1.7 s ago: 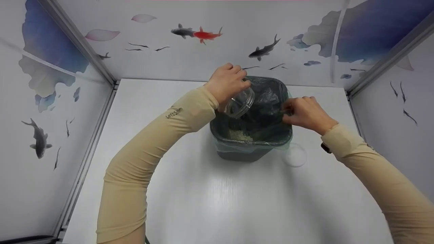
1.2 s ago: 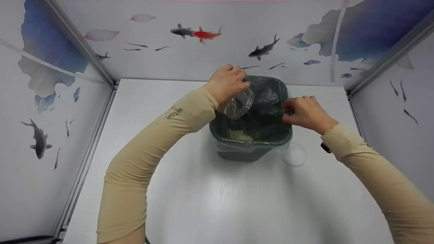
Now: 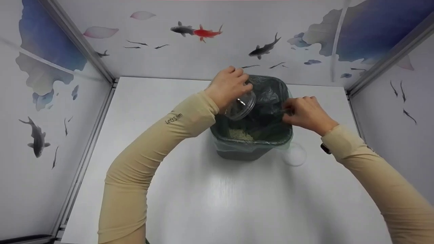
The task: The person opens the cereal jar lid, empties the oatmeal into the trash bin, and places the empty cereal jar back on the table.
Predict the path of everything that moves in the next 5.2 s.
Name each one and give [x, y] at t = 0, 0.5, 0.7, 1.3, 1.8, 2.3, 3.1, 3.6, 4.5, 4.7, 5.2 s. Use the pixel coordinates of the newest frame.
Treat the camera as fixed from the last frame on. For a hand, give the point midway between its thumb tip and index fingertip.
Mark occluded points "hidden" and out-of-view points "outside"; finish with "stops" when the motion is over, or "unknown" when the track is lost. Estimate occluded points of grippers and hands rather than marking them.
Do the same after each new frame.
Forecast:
clear plastic cereal jar: [234, 99] [231, 99] [229, 97] [228, 95] [238, 94] [240, 97] [239, 98] [233, 94] [241, 94] [243, 94] [232, 96]
left hand: [242, 92] [243, 94] [243, 92] [244, 91] [255, 91] [256, 96] [255, 103] [250, 103] unknown

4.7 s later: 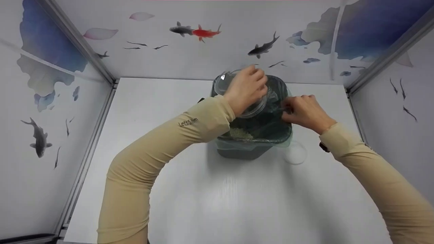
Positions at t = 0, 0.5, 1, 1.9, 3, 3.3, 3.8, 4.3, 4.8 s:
clear plastic cereal jar: [241, 93] [231, 94] [233, 94] [237, 92] [228, 90] [227, 88] [235, 87] [236, 81] [234, 97]
left hand: [259, 92] [248, 98] unknown

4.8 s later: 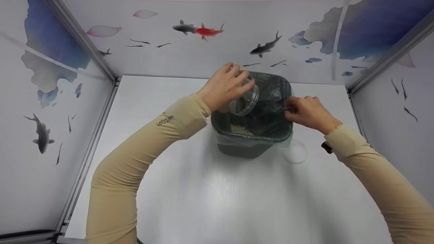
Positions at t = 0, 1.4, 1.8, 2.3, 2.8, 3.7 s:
clear plastic cereal jar: [237, 95] [215, 95] [198, 100] [192, 122] [198, 144] [224, 177]
left hand: [247, 89] [215, 98] [197, 104] [190, 125] [197, 147] [222, 175]
right hand: [289, 112] [288, 110] [295, 107] [303, 109] [307, 116] [304, 123]

